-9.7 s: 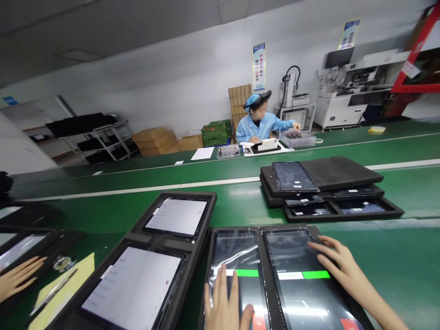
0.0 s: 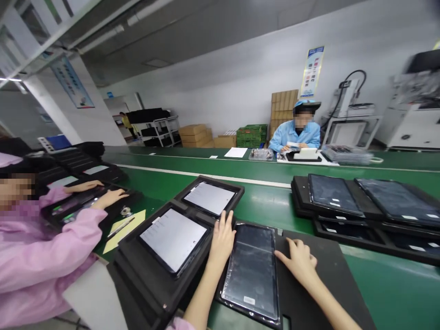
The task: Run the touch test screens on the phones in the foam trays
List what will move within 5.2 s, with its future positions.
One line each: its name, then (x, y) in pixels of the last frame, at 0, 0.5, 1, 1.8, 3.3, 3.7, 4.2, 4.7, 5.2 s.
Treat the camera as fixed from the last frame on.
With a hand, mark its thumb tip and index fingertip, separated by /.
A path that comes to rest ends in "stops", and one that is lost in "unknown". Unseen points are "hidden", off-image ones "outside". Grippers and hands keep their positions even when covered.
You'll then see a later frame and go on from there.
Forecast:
flat black foam tray: (296, 280) (291, 269) (303, 267) (299, 272) (300, 269) stops
black tablet in plastic film: (251, 270) (250, 266) (262, 267) (258, 267) (259, 266) (259, 267) (259, 267) (262, 256) (262, 256)
left hand: (231, 231)/(237, 217) (233, 233)/(232, 224) (237, 231)/(242, 225) (229, 228)/(234, 230) (246, 260)/(237, 225) (239, 243)/(235, 222) (240, 259)/(240, 226) (259, 233)/(273, 223) (264, 237)/(273, 233)
right hand: (280, 250)/(284, 240) (285, 250)/(283, 241) (344, 251)/(351, 255) (342, 252)/(348, 255) (341, 251)/(347, 254) (341, 252)/(347, 254) (341, 252)/(347, 255) (341, 251)/(345, 253) (338, 249)/(341, 251)

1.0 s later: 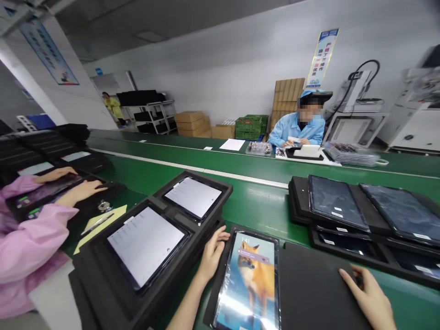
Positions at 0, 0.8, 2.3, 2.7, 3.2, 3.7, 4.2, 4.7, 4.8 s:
flat black foam tray: (296, 289) (290, 295) (292, 293) stops
left hand: (223, 241)/(230, 232) (214, 238)/(221, 238) (231, 274)/(225, 231) (225, 255)/(223, 227) (225, 271)/(228, 232) (248, 244)/(266, 233) (253, 250)/(264, 246) (258, 240)/(260, 246) (263, 237)/(265, 240)
right hand: (341, 268)/(347, 269) (338, 268)/(343, 269) (338, 268)/(342, 268) (338, 268)/(342, 268) (338, 268)/(342, 269) (337, 267)/(341, 267) (335, 265)/(337, 265) stops

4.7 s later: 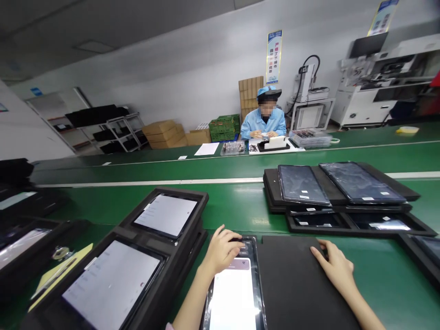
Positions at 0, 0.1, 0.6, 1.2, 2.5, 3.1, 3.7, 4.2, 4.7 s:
left hand: (240, 246)/(244, 250) (244, 241)/(247, 243) (252, 236)/(252, 240) (244, 236)/(252, 232) (211, 247)/(209, 248) (223, 290)/(225, 290) (248, 314)/(249, 280) (255, 293)/(257, 269) (263, 258)/(261, 262)
right hand: (313, 247)/(314, 245) (313, 248)/(314, 245) (312, 246)/(312, 243) (312, 245)/(311, 241) (314, 247)/(315, 243) (319, 246)/(321, 241) (330, 242)/(332, 255) (325, 242)/(329, 255) (324, 244)/(328, 255)

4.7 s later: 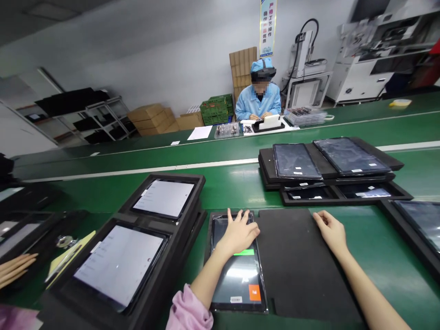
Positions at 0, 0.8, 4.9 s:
left hand: (258, 231)/(256, 234) (210, 224)/(225, 216) unknown

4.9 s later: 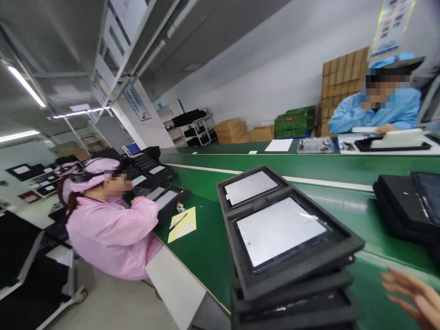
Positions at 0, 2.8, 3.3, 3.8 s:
black foam tray with two tablets: (269, 213) (290, 247) (350, 265) (370, 283)

